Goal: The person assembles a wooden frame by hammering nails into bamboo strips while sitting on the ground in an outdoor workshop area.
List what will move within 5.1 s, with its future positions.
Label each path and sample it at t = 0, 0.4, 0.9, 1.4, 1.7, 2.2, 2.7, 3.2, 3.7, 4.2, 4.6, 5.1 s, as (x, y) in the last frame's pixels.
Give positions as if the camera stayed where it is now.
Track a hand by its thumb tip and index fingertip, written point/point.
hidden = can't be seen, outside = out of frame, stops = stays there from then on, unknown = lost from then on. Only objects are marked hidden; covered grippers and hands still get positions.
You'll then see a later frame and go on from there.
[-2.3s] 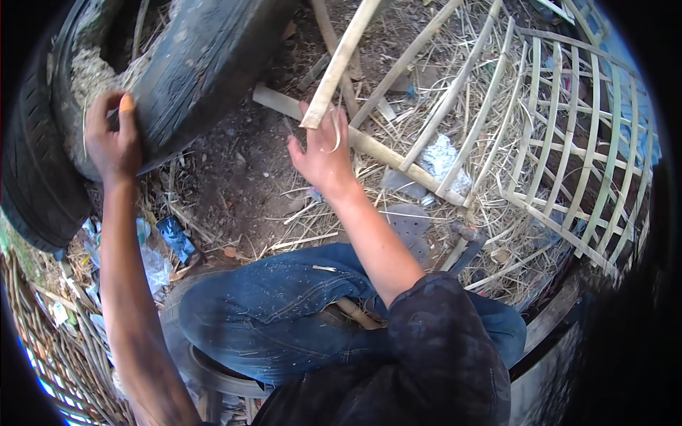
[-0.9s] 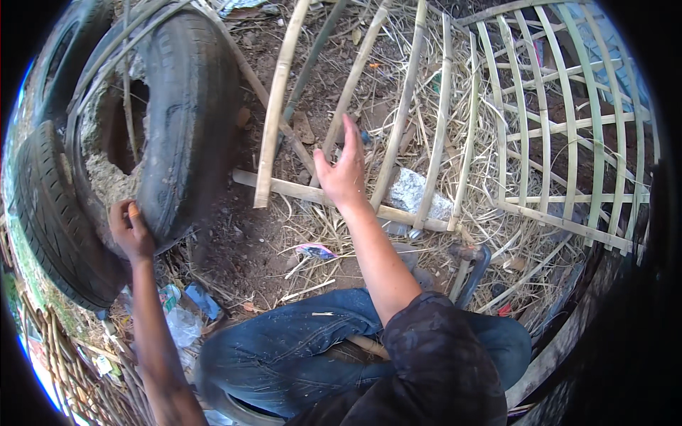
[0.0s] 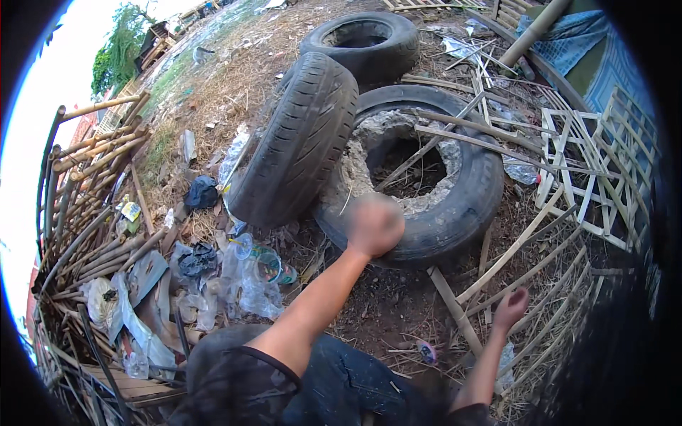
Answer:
left hand: (398, 227)/(389, 221) (388, 221)/(382, 215) (385, 216)/(378, 214) (383, 218)/(378, 215) (384, 219)/(381, 216) (382, 229)/(379, 221) (380, 230)/(376, 222) (377, 231)/(373, 222) (379, 228)/(371, 220) (377, 227)/(370, 218) stops
right hand: (510, 293)/(517, 287) (508, 267)/(512, 266) (499, 267)/(495, 267) (521, 259)/(525, 251) (513, 256)/(518, 248) (518, 227)/(521, 223) (509, 229)/(509, 229) (508, 254)/(517, 247) (493, 269)/(509, 258) (519, 254)/(526, 246) (521, 251)/(523, 232) (526, 260)/(526, 251)

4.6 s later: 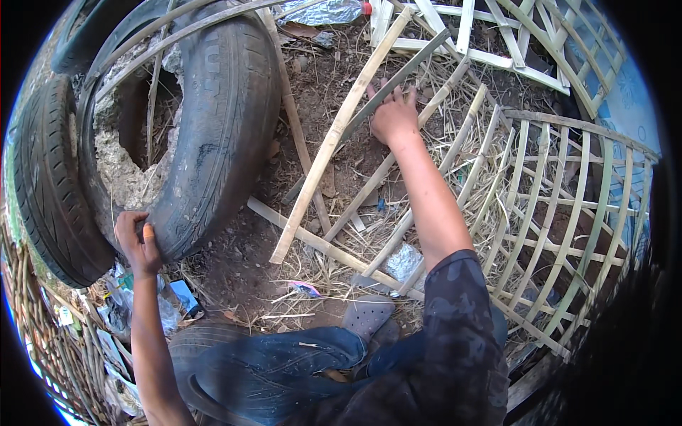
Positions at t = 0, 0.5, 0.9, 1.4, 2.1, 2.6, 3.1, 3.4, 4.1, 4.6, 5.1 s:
left hand: (149, 224)/(143, 217) (147, 223)/(141, 216) (137, 222)/(135, 216) (133, 222)/(132, 216) (131, 220)/(133, 213) (137, 213)/(137, 207) (149, 212)/(145, 211) (150, 213)/(146, 211) (153, 212)/(148, 207) (145, 217)/(142, 213) (138, 221)/(137, 217)
right hand: (380, 111)/(373, 83) (391, 123)/(389, 107) (401, 125)/(403, 112) (413, 107)/(401, 81) (423, 95)/(406, 70) (403, 106)/(388, 78) (383, 106)/(384, 89) (375, 106)/(369, 75) (390, 92)/(391, 91) (376, 101)/(378, 101) (348, 106)/(349, 101)

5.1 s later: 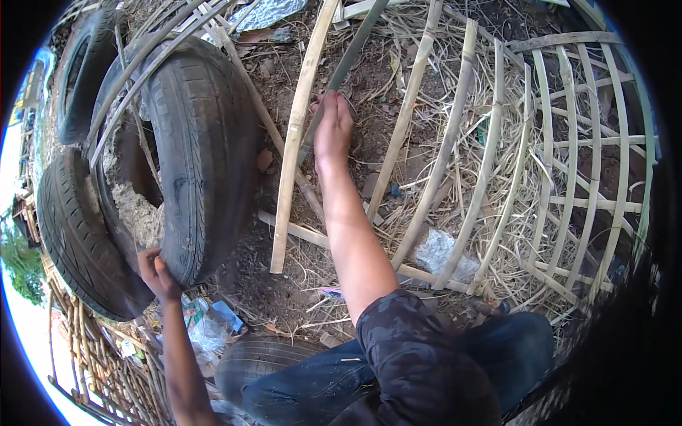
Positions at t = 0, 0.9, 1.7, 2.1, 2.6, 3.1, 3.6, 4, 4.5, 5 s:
left hand: (156, 258)/(157, 254) (170, 259)/(164, 254) (169, 260)/(164, 255) (169, 258)/(164, 253) (167, 258)/(163, 253) (164, 247)/(163, 245) (194, 153)/(160, 152) (197, 160)/(161, 159) stops
right hand: (319, 94)/(326, 88) (320, 37)/(344, 4) (353, 136)/(367, 124) (364, 92)/(375, 89) (360, 118)/(373, 106) (434, 81)/(449, 68) outside/(501, 0) outside outside unknown

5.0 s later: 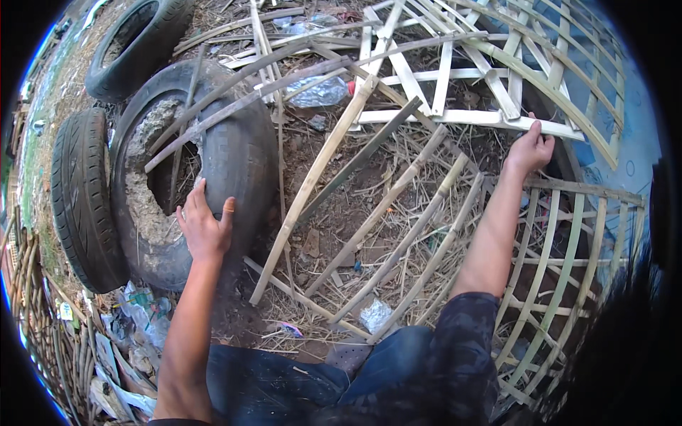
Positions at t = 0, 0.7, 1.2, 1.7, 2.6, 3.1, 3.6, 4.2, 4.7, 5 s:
slatted bamboo frame: (394, 222) (394, 222) (394, 222) (394, 222) (394, 222) (394, 222) (394, 222) (394, 222) (353, 193) (348, 193)
white bamboo panel with diagonal slats: (458, 64) hidden hidden hidden outside outside outside hidden hidden hidden
right hand: (533, 121)/(534, 125) outside outside unknown

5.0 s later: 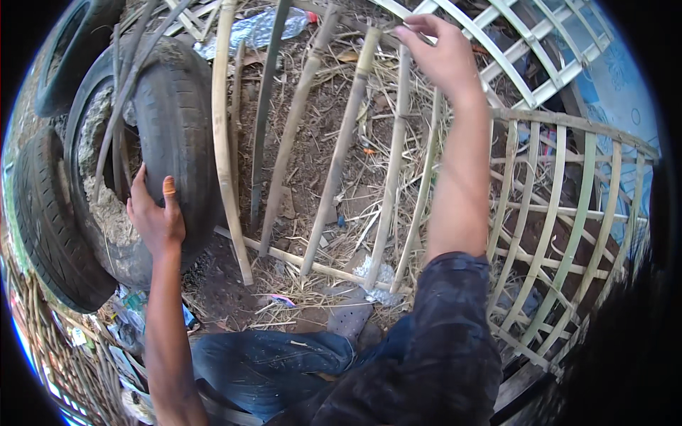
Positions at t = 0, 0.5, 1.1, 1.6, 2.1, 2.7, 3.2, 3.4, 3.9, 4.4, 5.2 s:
small metal nails: hidden hidden hidden hidden hidden hidden (353, 151) (357, 167) (408, 239) (458, 319) (403, 281)
right hand: (401, 31)/(412, 25) (357, 113)/(353, 102) (337, 35)/(338, 28) (340, 40)/(342, 34) (341, 34)/(347, 33) (379, 53)/(371, 52) (343, 133)/(343, 134) (346, 147)/(349, 149) (435, 207)/(431, 209) (458, 321)/(463, 321) (398, 286)/(401, 280)

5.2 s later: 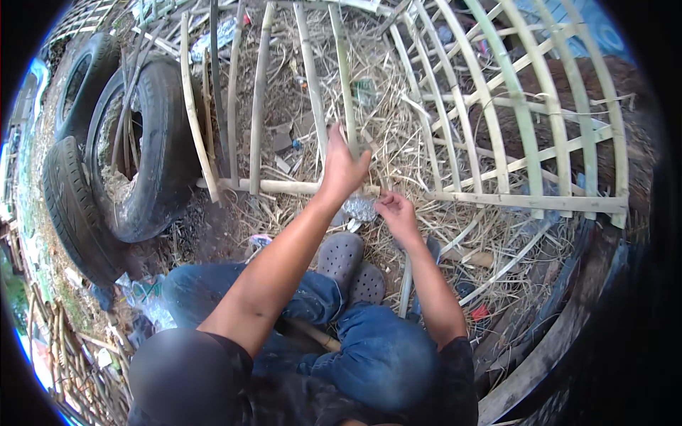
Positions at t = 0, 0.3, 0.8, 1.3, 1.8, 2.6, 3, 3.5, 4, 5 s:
slatted bamboo frame: (259, 96) (256, 107) (252, 115) (247, 103) (249, 110) (241, 104) (277, 90) (282, 106) (293, 106) (301, 128)
small metal nails: (378, 200) (377, 212) (379, 220) (361, 224) (365, 221) (406, 257) (392, 253) (376, 247) (378, 248) (382, 227)
left hand: (366, 152)/(338, 123) (371, 135)/(367, 144) (363, 144)/(366, 158) (364, 153)/(367, 167) (370, 158)/(358, 156) (359, 46)/(328, 44) (392, 34)/(369, 22) (418, 43)/(388, 35) (428, 58)/(400, 45) (380, 204)/(397, 186)
right hand: (373, 206)/(377, 201) (378, 218)/(382, 218) (378, 224)/(381, 226) (371, 233)/(374, 235) (373, 234)/(377, 234) (411, 261)/(412, 259) (406, 258)/(409, 255) (373, 253)/(378, 253) (367, 251)/(372, 251) (383, 226)/(384, 228)

